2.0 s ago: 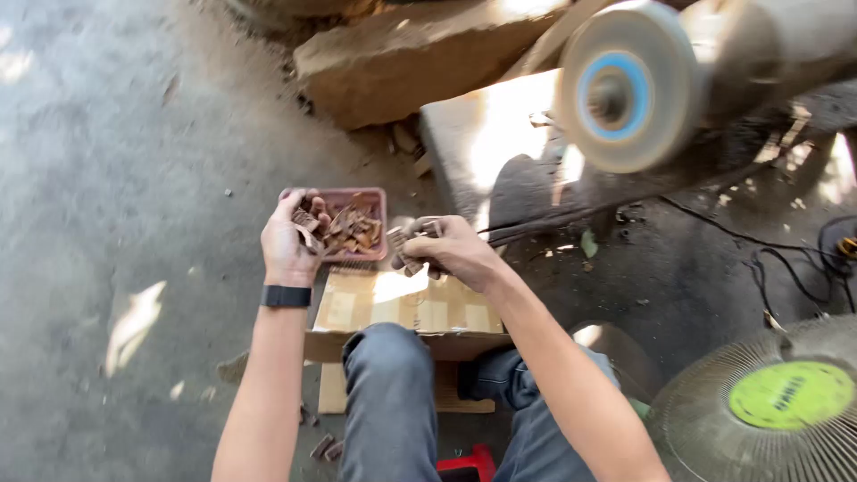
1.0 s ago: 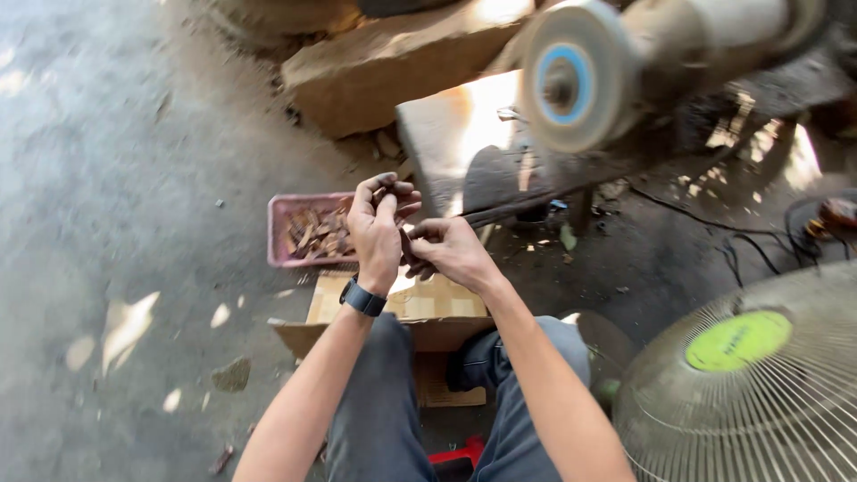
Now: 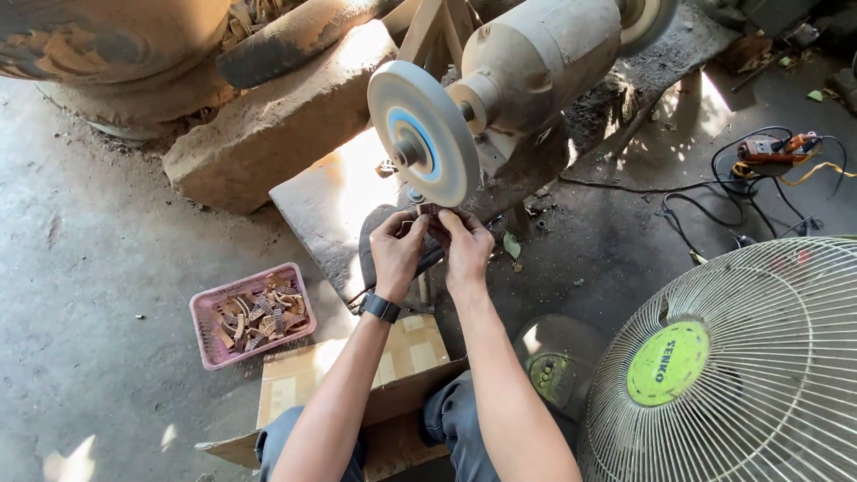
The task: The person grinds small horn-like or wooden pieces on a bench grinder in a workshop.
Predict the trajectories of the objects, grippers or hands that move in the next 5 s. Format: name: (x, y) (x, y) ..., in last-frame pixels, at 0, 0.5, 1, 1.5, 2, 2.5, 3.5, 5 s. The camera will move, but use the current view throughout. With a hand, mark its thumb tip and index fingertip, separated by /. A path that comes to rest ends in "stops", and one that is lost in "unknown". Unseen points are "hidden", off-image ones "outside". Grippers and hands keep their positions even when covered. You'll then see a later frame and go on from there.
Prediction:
small ridged horn piece: (427, 210) (440, 214) (416, 211) (436, 213) (445, 208) stops
left hand: (424, 216)/(423, 215) (437, 211)/(436, 215) (406, 221)/(398, 216) (429, 220)/(419, 231) (439, 210)/(433, 221) (435, 217)/(428, 224) (436, 213)/(433, 219) (437, 224)/(431, 229)
right hand: (446, 211)/(443, 204) (460, 206)/(457, 199) (426, 213)/(421, 210) (445, 221)/(436, 204) (452, 214)/(444, 198) (447, 218)/(438, 203) (462, 202)/(458, 200) (453, 212)/(448, 210)

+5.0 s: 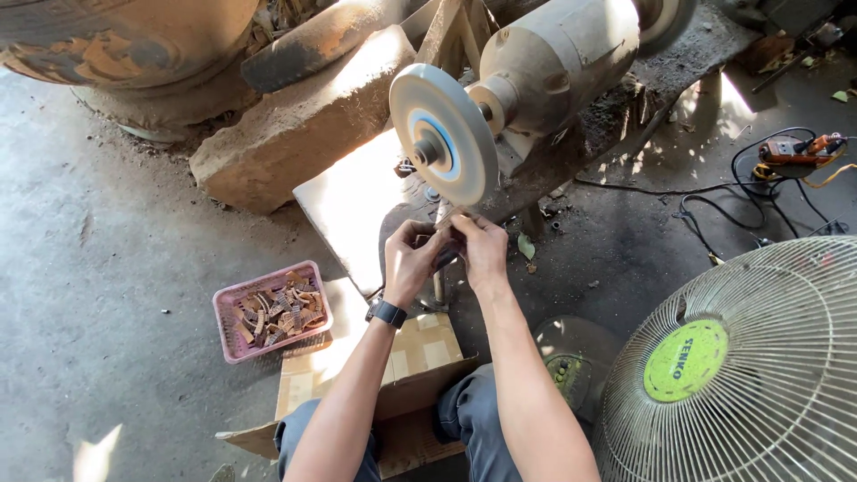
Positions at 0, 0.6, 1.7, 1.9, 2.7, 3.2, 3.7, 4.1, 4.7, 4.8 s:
small ridged horn piece: (449, 218) (444, 215) (424, 217) (442, 216) (454, 218) (459, 222) (445, 219) (472, 221) (441, 215) (444, 216)
left hand: (441, 228)/(435, 233) (433, 221)/(434, 231) (415, 226)/(406, 221) (435, 221)/(430, 223) (447, 220)/(441, 224) (454, 222)/(447, 227) (439, 223)/(438, 212) (459, 218)/(459, 219) (435, 225)/(426, 223) (442, 224)/(435, 228)
right hand: (457, 217)/(452, 214) (452, 214)/(451, 215) (435, 217)/(433, 222) (455, 214)/(448, 203) (460, 218)/(453, 207) (468, 216)/(462, 205) (452, 224)/(451, 214) (485, 209)/(482, 205) (455, 211)/(449, 209) (459, 213)/(454, 206)

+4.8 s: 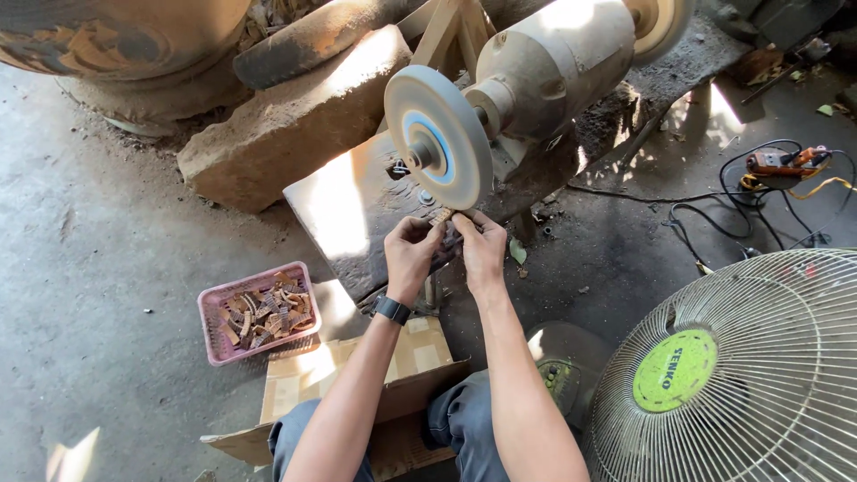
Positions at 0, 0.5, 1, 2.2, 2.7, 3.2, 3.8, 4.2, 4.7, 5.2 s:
small ridged horn piece: (442, 217) (444, 215) (445, 215) (267, 343) hidden hidden hidden hidden hidden hidden
left hand: (440, 225)/(433, 229) (442, 225)/(436, 228) (444, 227)/(435, 232) (172, 418)/(178, 413) outside outside outside outside outside outside
right hand: (457, 214)/(452, 206) (456, 222)/(449, 207) (459, 225)/(451, 209) (271, 350)/(270, 335) (219, 371)/(215, 348) outside outside outside outside outside

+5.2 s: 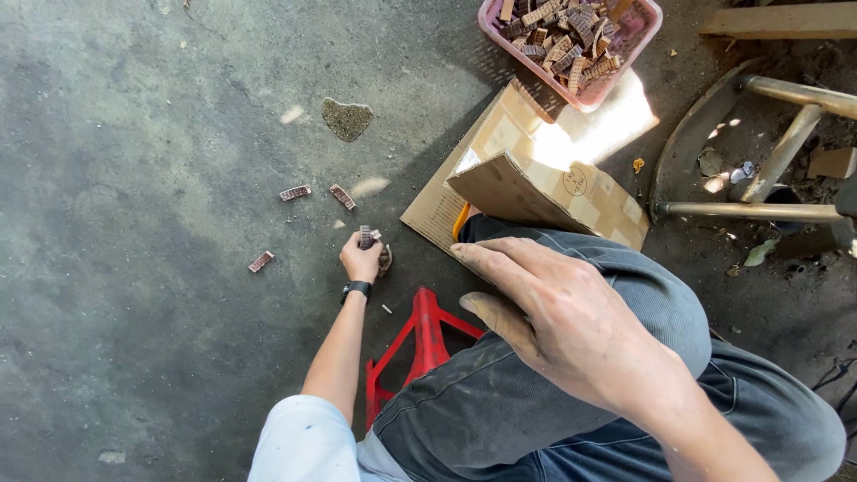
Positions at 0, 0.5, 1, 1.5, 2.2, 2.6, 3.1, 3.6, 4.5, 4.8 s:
handful of ridged horn pieces: (368, 241) (425, 248) (417, 261) (422, 301) (542, 320) (562, 287) (556, 274) (850, 298) outside outside
left hand: (379, 240)/(373, 232) (418, 274)/(402, 236) (361, 230)/(346, 233) (355, 230)/(346, 233) (303, 207)/(298, 200) (286, 224)/(275, 225) (302, 257)/(290, 259) (339, 207)/(345, 193) outside outside
right hand: (468, 311)/(461, 251) (401, 246)/(397, 231) (369, 302)/(383, 252) (375, 351)/(387, 304) (510, 334)/(495, 324) (581, 300)/(524, 281) (539, 309)/(524, 274) (849, 292)/(833, 238) outside outside

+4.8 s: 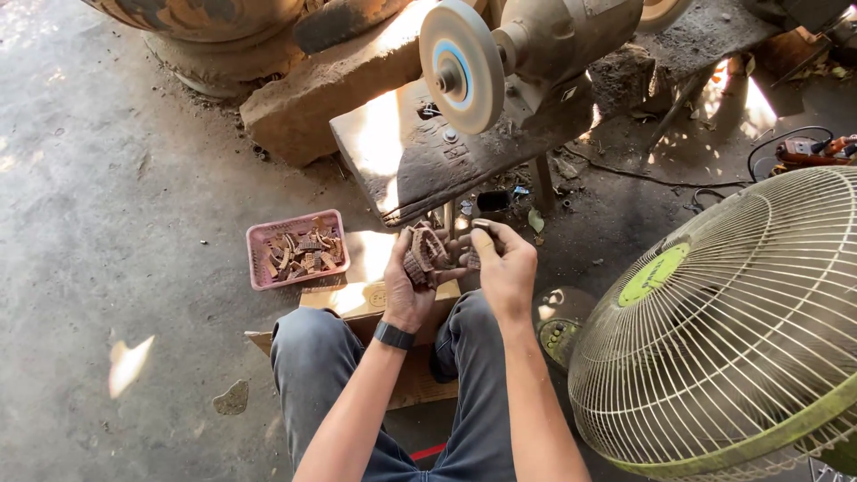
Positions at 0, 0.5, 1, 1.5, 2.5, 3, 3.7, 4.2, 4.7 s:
handful of ridged horn pieces: (424, 254) (410, 212) (437, 168) (446, 168) (444, 167) (443, 169) (430, 180) (430, 173) (444, 172)
dark ridged horn piece: (477, 244) (480, 211) (465, 162) (473, 167) (470, 162) (469, 165) (457, 164) (464, 169) (473, 171)
left hand: (403, 230)/(442, 229) (437, 207)/(433, 201) (451, 169)/(452, 166) (461, 164)/(462, 160) (464, 164)/(458, 163) (462, 168)/(457, 164) (450, 180)/(443, 175) (447, 175)/(446, 172) (461, 169)/(457, 165)
right hand: (473, 233)/(468, 223) (491, 199)/(488, 192) (476, 164)/(475, 159) (486, 155)/(489, 151) (478, 160)/(473, 142) (474, 165)/(470, 148) (466, 167)/(462, 157) (463, 173)/(460, 166) (485, 160)/(486, 157)

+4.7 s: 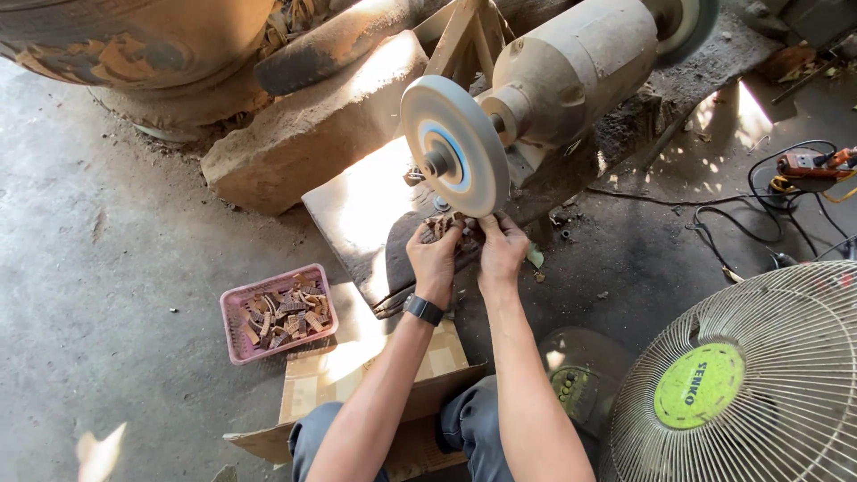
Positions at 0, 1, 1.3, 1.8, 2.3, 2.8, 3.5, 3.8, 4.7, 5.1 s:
handful of ridged horn pieces: (439, 228) (426, 230) (429, 225) (422, 236) (408, 225) (416, 227) (415, 231) (423, 230) (429, 227) (426, 236)
dark ridged horn piece: (470, 222) (454, 212) (461, 216) hidden hidden hidden hidden hidden hidden hidden
left hand: (457, 223)/(452, 218) (451, 225)/(444, 222) (452, 221)/(446, 214) (431, 218)/(440, 231) (430, 224)/(426, 215) (432, 221)/(430, 216) (433, 228)/(429, 225) (444, 230)/(433, 218) (448, 227)/(438, 225) (445, 236)/(434, 234)
right hand: (483, 209)/(482, 204) (469, 218)/(464, 201) (470, 216)/(465, 199) (460, 212)/(459, 209) (471, 210)/(469, 214) (460, 214)/(463, 220) (458, 211)/(456, 204) (471, 213)/(467, 203) (469, 217)/(463, 207) (464, 224)/(460, 211)

